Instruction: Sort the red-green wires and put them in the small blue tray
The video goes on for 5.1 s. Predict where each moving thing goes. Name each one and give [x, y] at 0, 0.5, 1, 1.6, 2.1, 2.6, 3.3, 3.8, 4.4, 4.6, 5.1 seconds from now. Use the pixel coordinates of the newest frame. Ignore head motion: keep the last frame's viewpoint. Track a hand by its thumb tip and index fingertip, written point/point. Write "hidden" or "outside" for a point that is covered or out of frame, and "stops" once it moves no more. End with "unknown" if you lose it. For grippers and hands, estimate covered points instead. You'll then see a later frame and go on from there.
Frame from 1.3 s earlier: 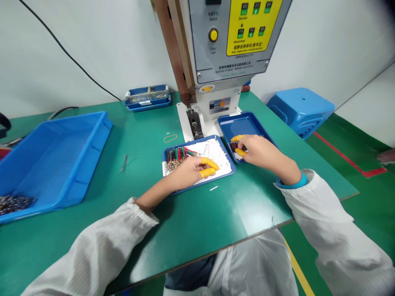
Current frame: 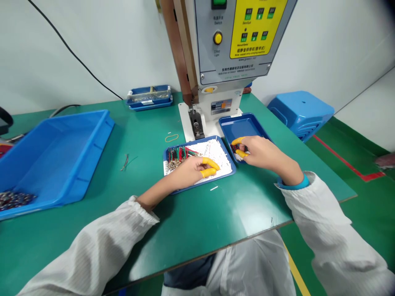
red-green wire with thin metal leads: hidden hidden hidden hidden hidden hidden hidden hidden [210, 148] [211, 148] [208, 156]
left hand: [218, 174]/[219, 171] [217, 174]/[219, 171] [219, 175]/[219, 171] [218, 175]/[219, 172] [218, 174]/[220, 172] [202, 157]/[206, 154] [200, 160]/[200, 158] [194, 159]/[196, 158] [201, 158]/[203, 158] [201, 158]/[203, 160] [207, 161]/[208, 163]
right hand: [245, 154]/[242, 154] [252, 154]/[244, 153] [248, 154]/[241, 154] [246, 153]/[240, 154] [241, 152]/[237, 152] [221, 194]/[213, 193] [222, 180]/[213, 178] [214, 153]/[212, 141] [219, 147]/[217, 144] [220, 144]/[220, 141] [211, 158]/[213, 153]

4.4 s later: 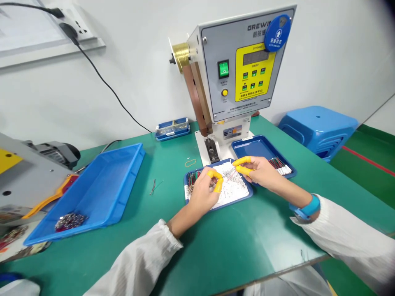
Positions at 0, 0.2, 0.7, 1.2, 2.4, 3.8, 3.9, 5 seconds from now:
red-green wire with thin metal leads: [227, 171] [228, 172] [226, 179] [220, 185] [228, 179] [227, 194] [228, 193] [229, 189]
left hand: [219, 181]/[221, 181] [219, 181]/[221, 183] [226, 184]/[226, 185] [230, 196]/[221, 206] [212, 179]/[216, 197] [222, 198]/[213, 209] [222, 196]/[216, 211] [226, 194]/[220, 211]
right hand: [235, 170]/[233, 167] [235, 167]/[236, 165] [229, 182]/[230, 176] [226, 194]/[227, 193] [237, 187]/[245, 193] [236, 199]/[241, 205] [237, 200]/[243, 205] [235, 184]/[249, 192]

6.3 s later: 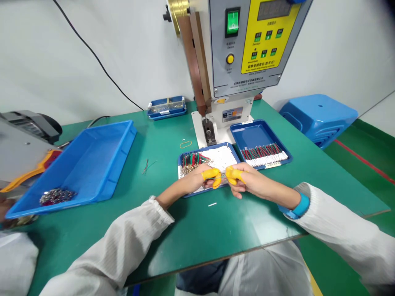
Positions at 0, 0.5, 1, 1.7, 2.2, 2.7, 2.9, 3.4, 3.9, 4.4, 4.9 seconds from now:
red-green wire with thin metal leads: [223, 175] [220, 191] [229, 191] [234, 169] [234, 166] [224, 165] [225, 164] [226, 167] [227, 162] [225, 164] [229, 164]
left hand: [219, 175]/[213, 189] [216, 180]/[206, 190] [219, 188]/[213, 197] [219, 183]/[221, 199] [228, 179]/[228, 183] [223, 169]/[222, 169] [224, 167]/[221, 165] [227, 176]/[220, 172] [225, 167]/[219, 168] [223, 167]/[219, 167] [224, 167]/[224, 162]
right hand: [229, 179]/[235, 183] [229, 191]/[240, 195] [236, 186]/[248, 192] [246, 156]/[255, 167] [237, 160]/[247, 169] [224, 173]/[227, 178] [221, 174]/[225, 183] [220, 181]/[228, 191] [237, 158]/[227, 155] [227, 170]/[222, 163] [230, 168]/[225, 163]

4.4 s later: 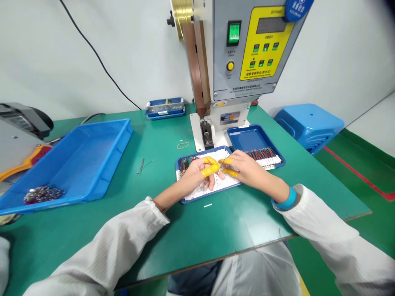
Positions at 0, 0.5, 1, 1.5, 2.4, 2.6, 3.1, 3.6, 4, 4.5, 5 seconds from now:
left hand: [220, 167]/[216, 168] [221, 168]/[221, 163] [227, 175]/[225, 173] [228, 174]/[221, 172] [226, 170]/[221, 169] [225, 171]/[221, 171] [225, 172]/[221, 171] [227, 172]/[223, 171] [224, 171]/[220, 174] [222, 175]/[219, 175] [222, 176]/[220, 176]
right hand: [224, 172]/[218, 165] [226, 170]/[221, 165] [227, 169]/[224, 172] [228, 160]/[225, 155] [231, 153]/[234, 146] [231, 153]/[235, 147] [230, 156]/[233, 148] [225, 163]/[225, 153] [230, 156]/[231, 149] [233, 154]/[234, 148] [233, 154]/[234, 148]

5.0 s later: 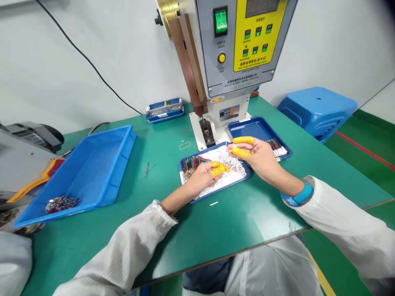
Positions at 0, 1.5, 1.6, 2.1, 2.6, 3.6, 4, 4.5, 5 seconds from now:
left hand: [225, 173]/[223, 173] [225, 168]/[221, 177] [224, 167]/[219, 177] [225, 171]/[220, 178] [226, 172]/[220, 177] [227, 171]/[220, 176] [223, 163]/[222, 166] [224, 163]/[223, 165] [219, 160]/[219, 154]
right hand: [233, 151]/[235, 144] [231, 153]/[231, 146] [232, 153]/[232, 147] [231, 155]/[230, 148] [229, 158]/[226, 150] [230, 155]/[229, 149] [242, 146]/[226, 152] [227, 162]/[226, 157] [225, 171]/[222, 172]

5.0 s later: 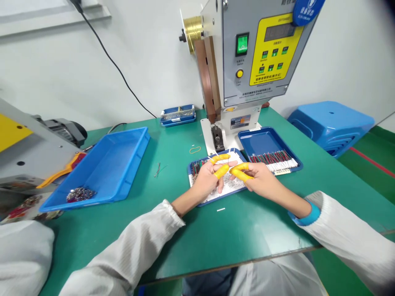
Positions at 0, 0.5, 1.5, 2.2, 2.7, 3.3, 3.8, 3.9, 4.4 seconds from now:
red-green wire with thin metal leads: [230, 165] [230, 166] [237, 164] [235, 163] [235, 163] [237, 157] [226, 171] [226, 171] [226, 165]
left hand: [230, 166]/[229, 160] [235, 170]/[239, 173] [233, 170]/[229, 161] [233, 169]/[231, 164] [233, 170]/[232, 165] [223, 162]/[223, 153] [217, 159]/[224, 142] [219, 161]/[226, 144] [212, 153]/[224, 148]
right hand: [235, 177]/[231, 178] [231, 172]/[229, 178] [244, 160]/[241, 168] [239, 164]/[238, 167] [238, 166]/[237, 167] [245, 162]/[244, 162] [234, 180]/[232, 183] [234, 180]/[232, 183] [236, 170]/[237, 175]

